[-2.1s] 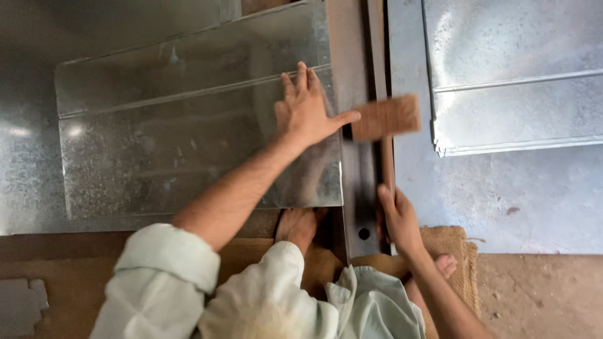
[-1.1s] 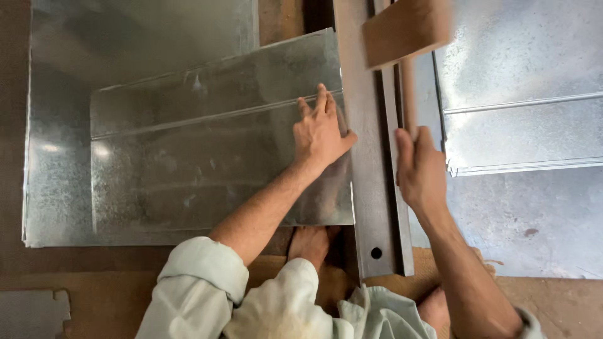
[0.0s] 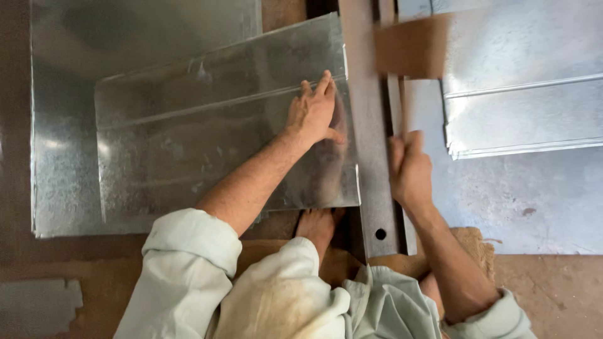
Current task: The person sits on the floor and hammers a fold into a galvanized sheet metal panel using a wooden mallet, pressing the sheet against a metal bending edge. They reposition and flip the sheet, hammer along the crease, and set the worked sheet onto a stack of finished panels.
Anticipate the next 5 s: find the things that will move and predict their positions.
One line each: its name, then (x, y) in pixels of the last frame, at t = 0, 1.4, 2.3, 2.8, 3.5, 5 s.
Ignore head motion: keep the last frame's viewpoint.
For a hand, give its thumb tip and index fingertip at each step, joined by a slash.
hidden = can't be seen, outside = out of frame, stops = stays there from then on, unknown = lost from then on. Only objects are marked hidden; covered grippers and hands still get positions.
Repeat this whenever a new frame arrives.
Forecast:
wooden mallet: (411, 51) (399, 44) (459, 81) (472, 67) (475, 78) (520, 145)
left hand: (338, 146)/(327, 79) (344, 146)/(331, 74) (337, 135)/(333, 67) (336, 133)/(332, 66) (350, 158)/(334, 86) (349, 158)/(367, 101)
right hand: (395, 136)/(405, 139) (399, 145)/(410, 155) (417, 152)/(404, 159) (422, 132)/(404, 149) (423, 147)/(413, 160) (459, 210)/(435, 227)

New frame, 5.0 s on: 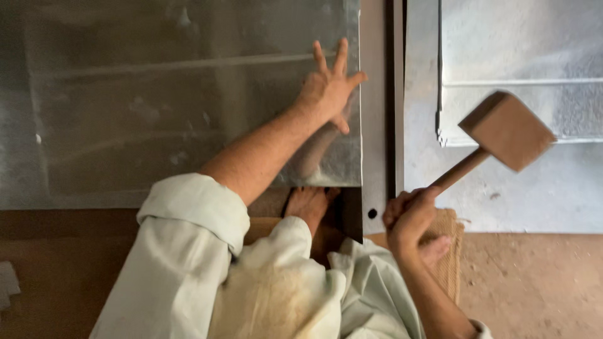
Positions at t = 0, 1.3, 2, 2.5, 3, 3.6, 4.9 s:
wooden mallet: (505, 133) (459, 103) (445, 23) hidden hidden hidden (400, 220)
creased galvanized panel: (198, 94) (193, 97) (194, 92) (213, 97) (151, 92) hidden (220, 120)
left hand: (340, 133)/(365, 73) (342, 124)/(343, 41) (340, 123)/(336, 39) (308, 154)/(310, 112) (213, 56)/(215, 53) unknown
right hand: (441, 190)/(417, 206) (420, 169)/(401, 187) (414, 115)/(408, 120) (337, 6)/(339, 33) unknown

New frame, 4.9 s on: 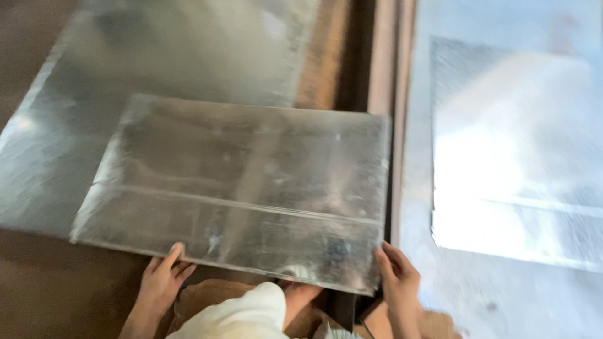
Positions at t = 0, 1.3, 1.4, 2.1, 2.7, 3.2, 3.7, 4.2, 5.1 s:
wooden mallet: (379, 320) (379, 320) (379, 320) (379, 320) (384, 267) (391, 224) (477, 241) (424, 162) (457, 121)
creased galvanized panel: (240, 188) (237, 178) (242, 177) (241, 171) (239, 172) (233, 175) (238, 174) (231, 178) (237, 177)
left hand: (177, 247)/(181, 248) (311, 217)/(317, 196) (345, 230)/(363, 207) (340, 230)/(356, 216) (341, 232)/(359, 203) (337, 231)/(335, 169) (338, 231)/(338, 169) (357, 173)/(346, 144) (352, 170)/(345, 146)
right hand: (382, 249)/(386, 239) (350, 235)/(353, 226) (351, 237)/(353, 229) (361, 247)/(365, 235) outside/(401, 333) (398, 306)/(417, 302) (405, 299)/(404, 300) (407, 238)/(405, 251) (398, 170)/(391, 183)

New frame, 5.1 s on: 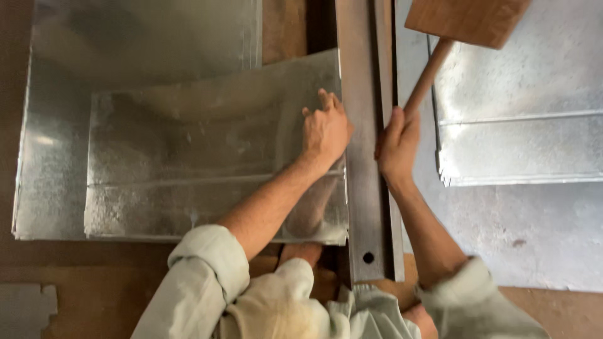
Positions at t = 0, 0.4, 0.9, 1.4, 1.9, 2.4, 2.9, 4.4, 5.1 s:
wooden mallet: (462, 21) (531, 166) (452, 114) (443, 49) (414, 127) (381, 91) (400, 61) (386, 174) (438, 175)
creased galvanized panel: (217, 155) (217, 154) (216, 155) (218, 152) (219, 152) (216, 151) (216, 152) (201, 155) (203, 157)
left hand: (344, 119)/(330, 92) (325, 164)/(321, 100) (323, 164)/(321, 95) (322, 163)/(323, 88) (324, 150)/(322, 85) (325, 150)/(322, 86) (327, 153)/(323, 86) (341, 189)/(335, 122) (345, 193)/(335, 124)
right hand: (392, 108)/(388, 125) (418, 221)/(417, 223) (392, 199)/(396, 209) (388, 148)/(390, 161) (407, 203)/(390, 213) (400, 161)/(381, 177) (398, 129)/(382, 146) (397, 248)/(413, 251) (434, 232)/(412, 257)

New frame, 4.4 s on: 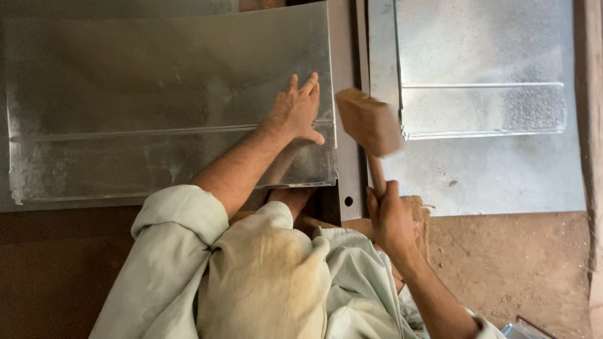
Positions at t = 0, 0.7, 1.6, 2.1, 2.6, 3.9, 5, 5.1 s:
wooden mallet: (368, 124) (408, 131) (408, 101) (396, 73) (368, 106) (454, 214) stops
creased galvanized panel: (171, 105) (186, 101) (172, 109) (166, 107) (173, 109) (252, 91) hidden hidden
large plain galvanized sheets: (104, 8) (104, 8) (104, 8) (104, 8) (104, 8) (104, 8) (104, 8) (103, 96)
left hand: (319, 144)/(314, 79) (325, 147)/(316, 80) (327, 147)/(315, 72) (324, 146)/(314, 68) (318, 147)/(314, 71) (132, 135)/(139, 117) (181, 202)/(189, 209) (177, 200)/(186, 206)
right hand: (374, 189)/(385, 192) (398, 177)/(381, 200) (387, 156)/(373, 180) (384, 126)/(369, 151) (385, 166)/(392, 176) (352, 185)/(335, 188) (301, 173)/(287, 175) (284, 180)/(273, 183)

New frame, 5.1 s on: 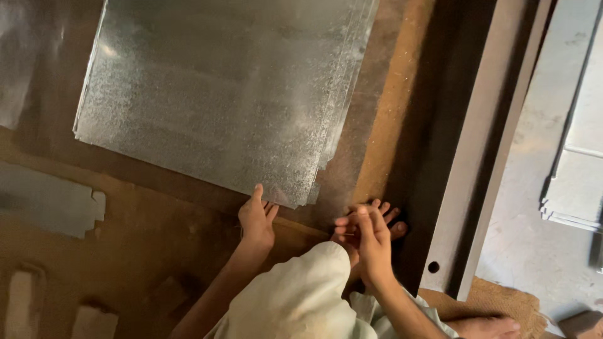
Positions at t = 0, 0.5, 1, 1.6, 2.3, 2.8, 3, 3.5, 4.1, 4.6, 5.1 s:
large plain galvanized sheets: (224, 83) (220, 87) (194, 64) (185, 60) (182, 54) outside outside (217, 19) (171, 38) stops
smaller plain galvanized sheets: hidden hidden (283, 129) (283, 129) (274, 119) (282, 62) (335, 79) (415, 163) (416, 221) hidden (408, 87)
left hand: (256, 190)/(262, 197) (254, 184)/(261, 189) (170, 149)/(184, 146) (138, 127)/(165, 124) (124, 115)/(150, 125) (62, 72)/(104, 79) (110, 82)/(137, 90) (246, 160)/(248, 166) (275, 226)/(286, 216) (333, 252)/(363, 270) (297, 129)/(298, 126)
right hand: (365, 211)/(352, 209) (332, 205)/(325, 208) (311, 181)/(311, 174) (303, 186)/(303, 177) (297, 176)/(303, 175) (340, 128)/(342, 130) (435, 152)/(431, 149) (470, 252)/(461, 240) outside unknown

